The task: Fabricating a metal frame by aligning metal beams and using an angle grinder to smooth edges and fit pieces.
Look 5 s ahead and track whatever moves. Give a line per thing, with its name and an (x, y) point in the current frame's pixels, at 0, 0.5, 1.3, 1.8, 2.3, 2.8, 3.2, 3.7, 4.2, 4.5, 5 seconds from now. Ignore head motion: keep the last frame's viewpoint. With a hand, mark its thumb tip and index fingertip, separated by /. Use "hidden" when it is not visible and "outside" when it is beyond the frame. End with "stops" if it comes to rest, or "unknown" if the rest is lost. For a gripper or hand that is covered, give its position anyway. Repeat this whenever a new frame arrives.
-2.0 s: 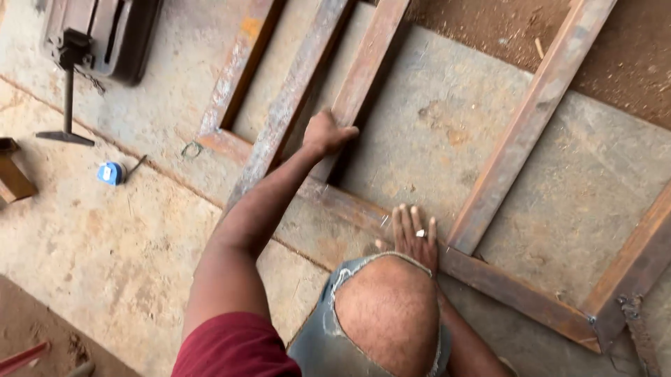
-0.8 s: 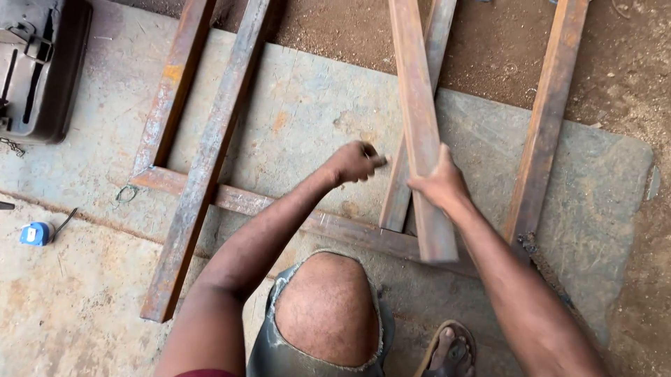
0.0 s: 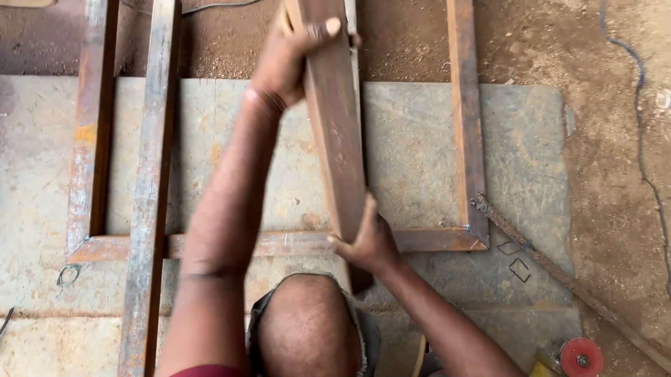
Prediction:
rusty square steel tube with weld seam: (330, 89) (368, 79) (295, 200) (293, 213) (416, 211) (416, 211) (416, 211) (416, 211) (416, 211) (416, 211) (400, 201)
yellow angle grinder with red disc: (564, 363) (564, 363) (564, 363) (564, 363) (564, 363) (596, 370) (660, 342) outside outside (644, 324) (595, 300)
left hand: (332, 30)/(325, 8) (232, 153)/(226, 80) (186, 199)/(182, 167) (195, 208)/(205, 165) (349, 232)/(367, 208) (458, 323)/(463, 306) (522, 371)/(509, 340) (530, 375)/(527, 350) (527, 367)/(522, 352) (437, 265)/(440, 250) (409, 220)/(410, 204)
right hand: (330, 238)/(366, 183) (556, 45)/(515, 1) (338, 217)/(336, 219) (552, 321)/(566, 330) outside outside (538, 338)/(560, 332) (581, 349)/(582, 307) (572, 340)/(565, 317) (542, 346)/(570, 322) (515, 336)/(550, 306)

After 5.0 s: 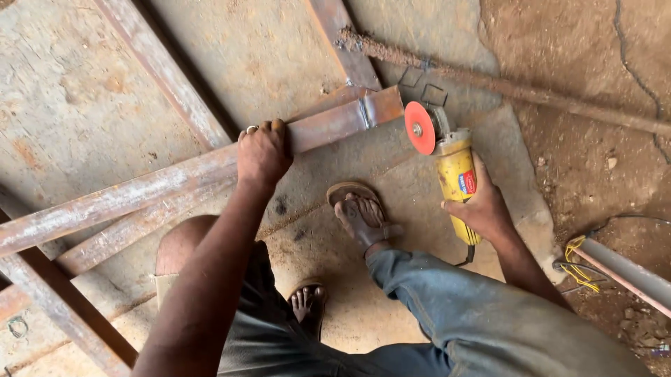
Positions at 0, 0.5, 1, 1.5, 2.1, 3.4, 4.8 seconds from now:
yellow angle grinder with red disc: (454, 168) (458, 160) (462, 157) (453, 157) (451, 153) (446, 143) (457, 130)
left hand: (283, 146)/(274, 128) (286, 153)/(275, 131) (289, 153)/(276, 128) (292, 157)/(276, 128) (290, 156)/(277, 131) (288, 158)/(277, 130) (286, 140)/(273, 121)
right hand: (446, 202)/(473, 148) (449, 201)/(478, 145) (449, 199)/(477, 141) (446, 196)/(474, 140) (443, 191)/(471, 137) (440, 180)/(464, 129) (449, 172)/(478, 112)

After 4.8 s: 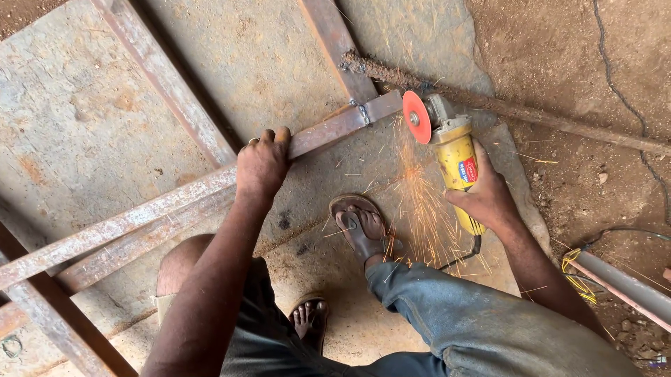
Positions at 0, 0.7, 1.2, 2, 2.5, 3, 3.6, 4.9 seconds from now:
left hand: (290, 160)/(279, 141) (293, 163)/(280, 140) (291, 158)/(280, 138) (280, 160)/(278, 143) (281, 156)/(281, 136) (295, 167)/(281, 140) stops

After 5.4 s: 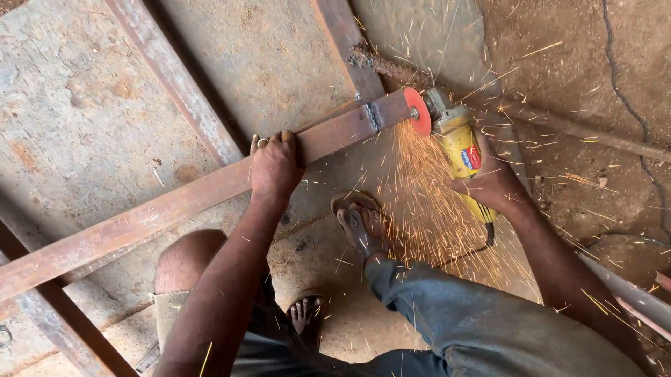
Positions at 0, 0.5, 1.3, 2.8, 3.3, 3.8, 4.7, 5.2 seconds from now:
rusty square steel tube with weld seam: (183, 203) (176, 208) (175, 221) (176, 215) (174, 221) (197, 218) (197, 218) (135, 229)
yellow angle grinder with red disc: (460, 148) (460, 141) (473, 155) (466, 145) (489, 166) (494, 173) (480, 203) (484, 195)
left hand: (299, 166)/(286, 142) (300, 165)/(287, 142) (293, 178)/(273, 147) (287, 170)/(277, 148) (284, 170)/(276, 145) (423, 225)/(425, 215) (188, 216)/(167, 181) (119, 262)/(93, 229)
right hand: (455, 186)/(479, 131) (454, 180)/(476, 121) (466, 189)/(490, 131) (460, 183)/(486, 123) (477, 200)/(498, 150) (487, 199)/(509, 168) (469, 214)/(479, 203) (466, 226)/(486, 218)

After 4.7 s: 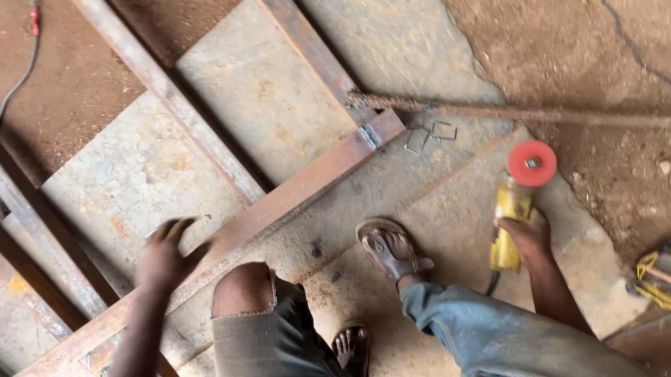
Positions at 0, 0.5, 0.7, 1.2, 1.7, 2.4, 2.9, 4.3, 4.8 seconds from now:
rusty square steel tube with weld seam: (210, 257) (183, 264) (140, 287) outside outside outside outside (45, 254) (52, 252)
yellow angle grinder with red disc: (515, 207) (514, 198) (524, 343) stops
left hand: (221, 249)/(203, 221) (177, 294)/(157, 267) (161, 289)/(147, 268) outside outside (127, 306)/(95, 313) (137, 277)/(103, 279) (110, 235)/(84, 243) (116, 234)/(92, 240)
right hand: (496, 221)/(507, 207) (490, 234)/(511, 223) (461, 236)/(465, 223) (273, 243)/(217, 175) outside (43, 287)/(64, 260) (70, 251)/(97, 224) (79, 212)/(95, 191) (85, 217)/(95, 193)

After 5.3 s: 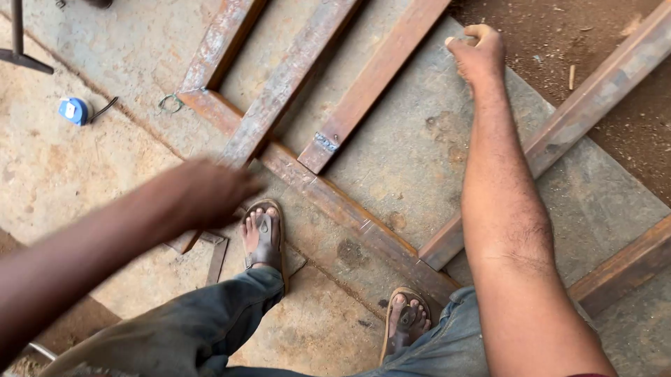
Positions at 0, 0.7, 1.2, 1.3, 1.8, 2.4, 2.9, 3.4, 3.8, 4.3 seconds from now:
grey weathered square steel tube: (288, 75) (321, 132) (287, 177) (279, 179) outside (239, 335) (126, 212) (118, 256) stops
right hand: (444, 41)/(461, 27) (283, 157)/(322, 137) (268, 157)/(312, 129) (259, 166)/(318, 128) outside outside/(315, 323) (164, 229)/(166, 196) (290, 317)/(290, 299) outside outside

